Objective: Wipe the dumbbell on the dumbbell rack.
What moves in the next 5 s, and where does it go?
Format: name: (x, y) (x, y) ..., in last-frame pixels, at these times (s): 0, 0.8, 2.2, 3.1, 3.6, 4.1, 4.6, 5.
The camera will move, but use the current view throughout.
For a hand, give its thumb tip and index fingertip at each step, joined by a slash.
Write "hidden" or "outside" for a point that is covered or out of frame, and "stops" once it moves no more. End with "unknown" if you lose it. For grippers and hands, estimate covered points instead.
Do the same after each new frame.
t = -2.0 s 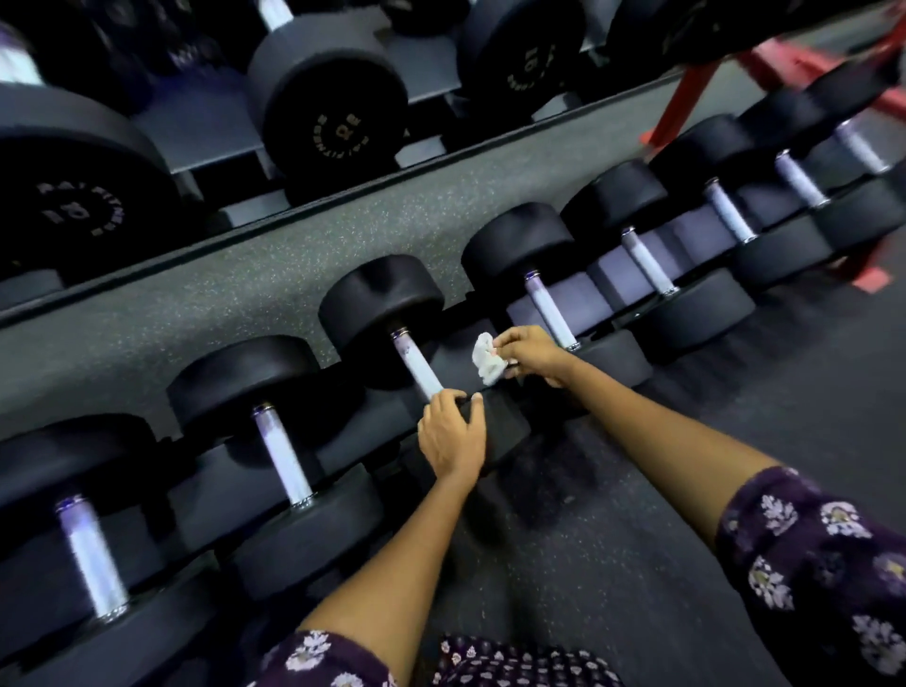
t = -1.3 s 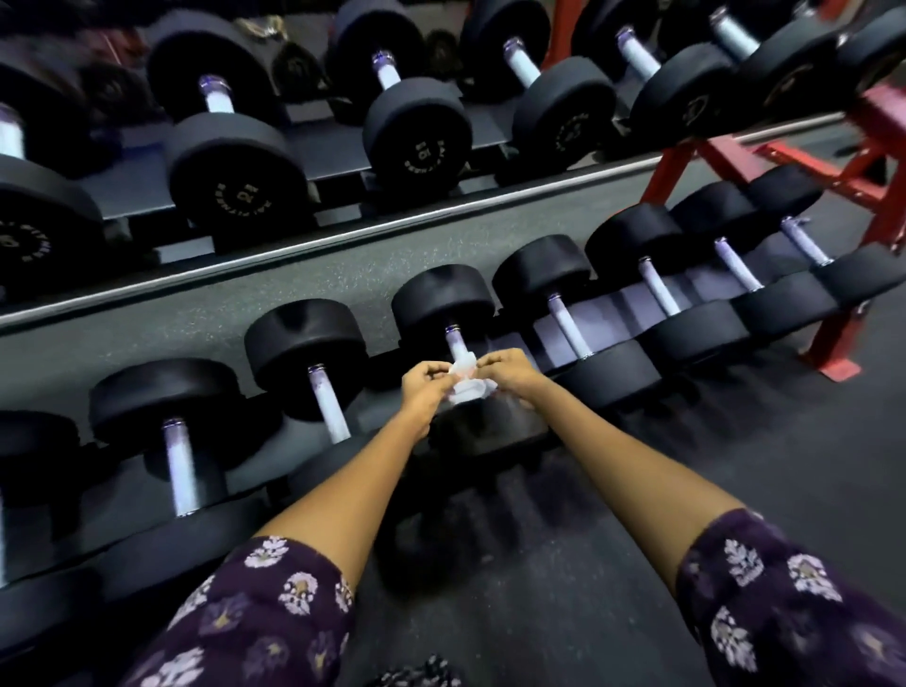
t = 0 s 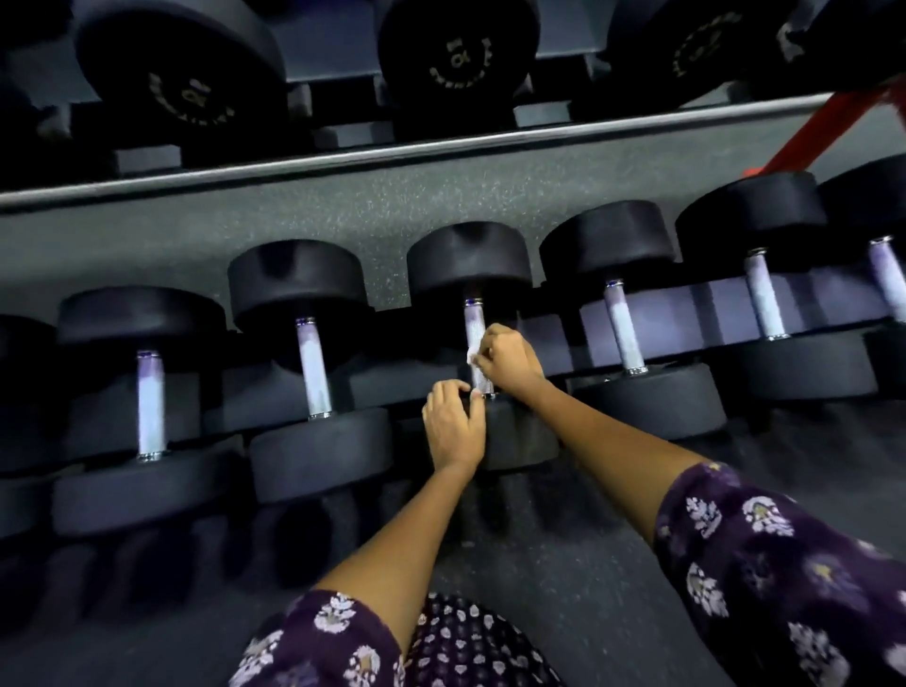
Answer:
small white wipe: (476, 354) (471, 348) (472, 353) (489, 386) (490, 395) (499, 390) stops
left hand: (474, 386)/(469, 394) (473, 391)/(467, 393) (473, 391)/(468, 389) (502, 411)/(432, 407) (503, 442)/(484, 396) stops
right hand: (473, 355)/(484, 357) (479, 347)/(479, 348) (474, 355)/(477, 352) (501, 393)/(495, 391) (492, 386)/(487, 386) (509, 383)/(502, 386) stops

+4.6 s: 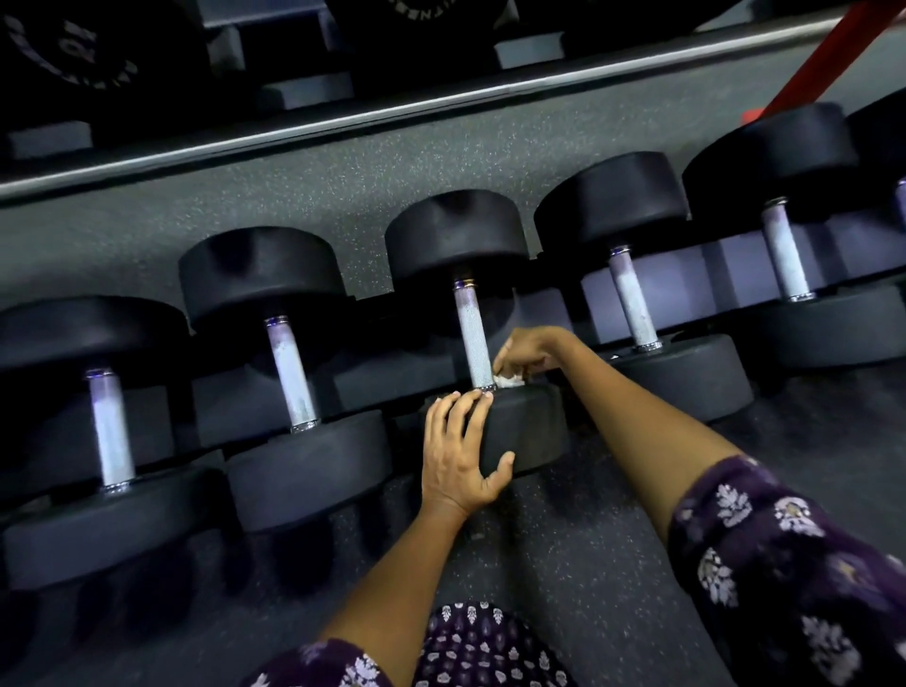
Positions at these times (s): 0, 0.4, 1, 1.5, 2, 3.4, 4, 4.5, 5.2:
small white wipe: (508, 380) (503, 375) (482, 322) (483, 341) (462, 322) (476, 384) (464, 353) (485, 356) (501, 365)
left hand: (509, 436)/(483, 389) (507, 436)/(481, 389) (507, 434)/(481, 390) (506, 435)/(481, 391) (508, 432)/(483, 387) (506, 441)/(482, 390) (506, 441)/(482, 391) (497, 394)/(480, 399) (520, 422)/(508, 389)
right hand: (505, 376)/(497, 382) (506, 373)/(498, 378) (493, 328)/(490, 321) (493, 333)/(490, 342) (469, 324)/(466, 327) (470, 362)/(473, 360) (474, 358)/(471, 354) (492, 343)/(481, 341) (497, 356)/(496, 352)

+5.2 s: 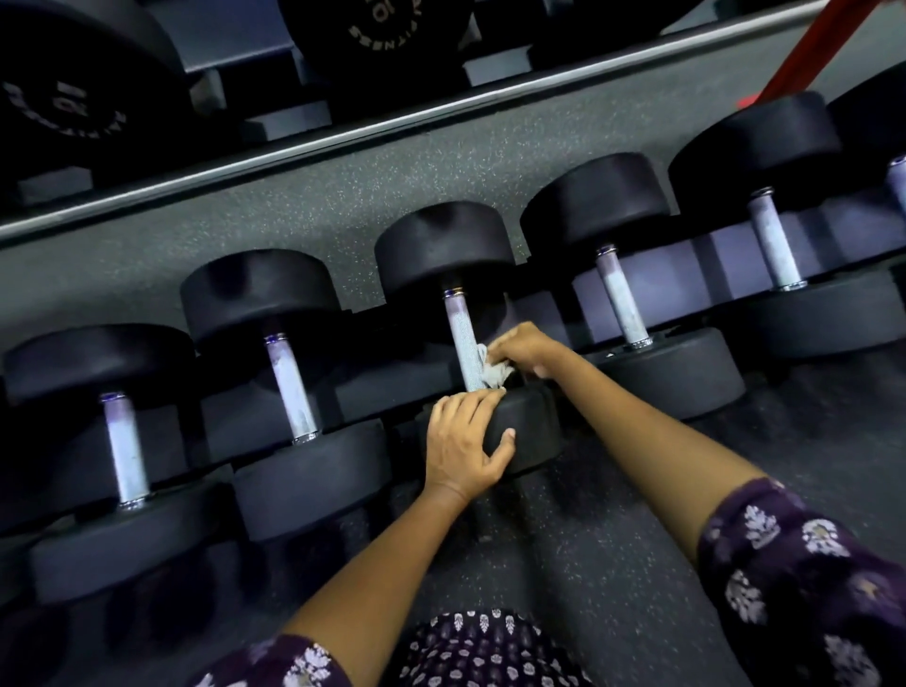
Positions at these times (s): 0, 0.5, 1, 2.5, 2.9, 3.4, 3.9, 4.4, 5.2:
small white wipe: (494, 370) (467, 316) (480, 325) (482, 332) (480, 313) (476, 333) (496, 370) (472, 370) (485, 363)
right hand: (490, 362)/(488, 358) (475, 325)/(461, 312) (494, 310)/(474, 309) (472, 325)/(468, 317) (476, 309)/(478, 301) (472, 332)/(451, 326) (503, 362)/(475, 363) (487, 372)/(456, 373) (486, 353)/(461, 356)

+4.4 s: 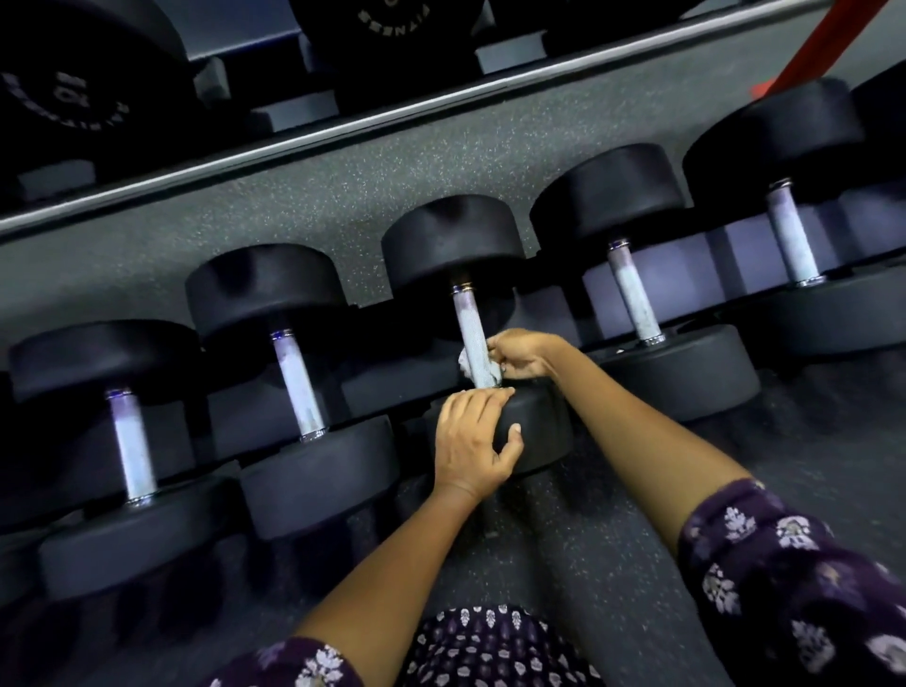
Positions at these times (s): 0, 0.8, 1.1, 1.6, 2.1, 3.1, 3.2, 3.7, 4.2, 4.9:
small white wipe: (481, 367) (494, 359) (486, 333) (484, 337) (470, 321) (460, 310) (464, 328) (473, 358) (474, 351) (492, 371)
left hand: (517, 421)/(510, 395) (517, 421)/(512, 396) (516, 420)/(511, 395) (517, 421)/(511, 396) (517, 421)/(511, 396) (516, 421)/(510, 396) (516, 423)/(510, 400) (516, 423)/(508, 400) (517, 425)/(510, 399) (499, 379)/(484, 371)
right hand: (497, 368)/(464, 369) (496, 349)/(470, 352) (484, 318)/(470, 316) (491, 330)/(482, 325) (473, 337)/(489, 340) (470, 311)/(470, 311) (480, 332)/(485, 332) (486, 355)/(492, 362) (484, 350)/(487, 355) (511, 374)/(506, 365)

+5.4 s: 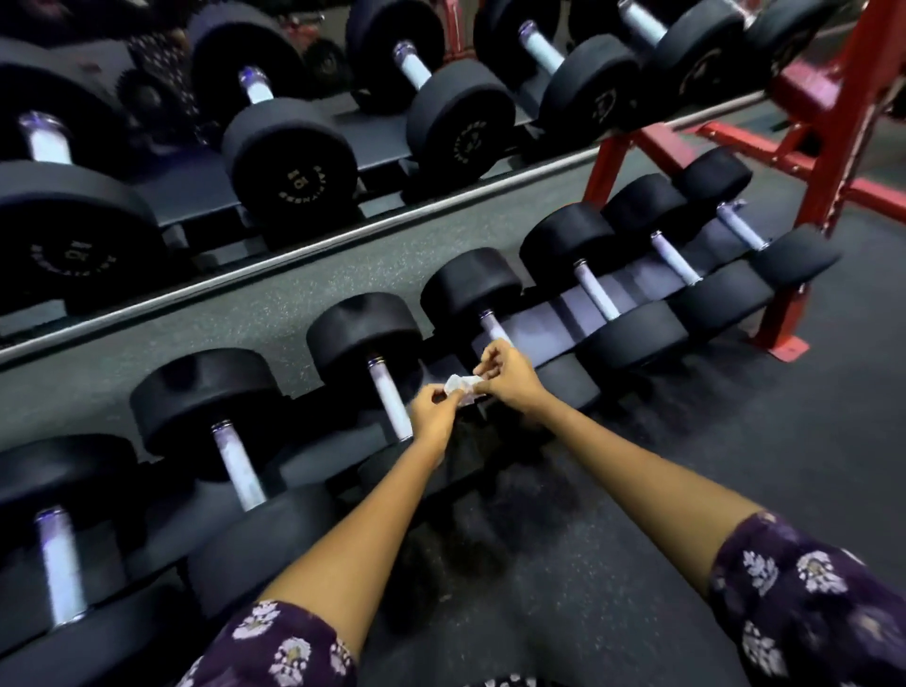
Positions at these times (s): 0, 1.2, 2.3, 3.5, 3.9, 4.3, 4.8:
small white wipe: (463, 388) (519, 329) (509, 334) (502, 330) (508, 321) (501, 325) (508, 341)
left hand: (460, 391)/(455, 393) (515, 347)/(506, 330) (542, 355)/(536, 372) (529, 358)/(514, 360) (569, 372)/(544, 357) (577, 391)/(577, 363) (575, 389)/(569, 363)
right hand: (473, 391)/(484, 367) (516, 326)/(530, 332) (509, 336)/(508, 337) (511, 327)/(502, 332) (511, 323)/(509, 326) (503, 326)/(500, 325) (512, 341)/(509, 345)

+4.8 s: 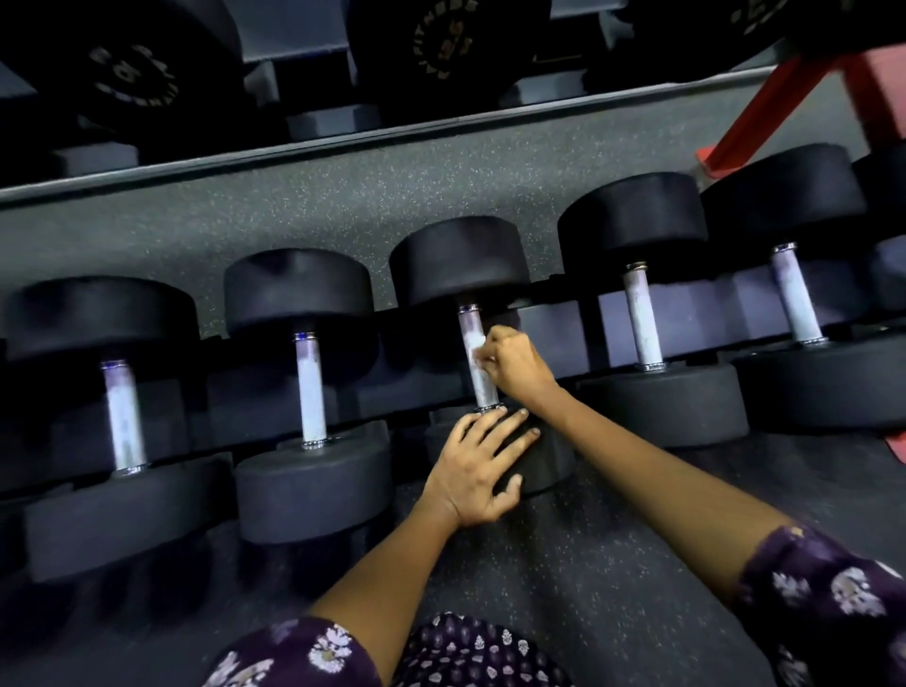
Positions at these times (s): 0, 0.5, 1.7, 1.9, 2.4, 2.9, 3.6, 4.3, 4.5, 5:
small white wipe: (480, 356) (488, 320) (464, 318) (464, 319) (486, 374) (485, 347) (511, 403) (511, 397) (508, 396) (502, 378)
left hand: (521, 470)/(533, 426) (521, 470)/(533, 426) (521, 473)/(522, 442) (520, 474)/(520, 441) (521, 472)/(533, 427) stops
right hand: (483, 359)/(481, 360) (476, 323)/(480, 315) (472, 321)/(464, 314) (478, 319)/(472, 308) (481, 361)/(485, 360) (488, 348)/(489, 347) (496, 391)/(487, 391) (519, 393)/(508, 398) (511, 396)/(500, 400) (504, 374)/(491, 373)

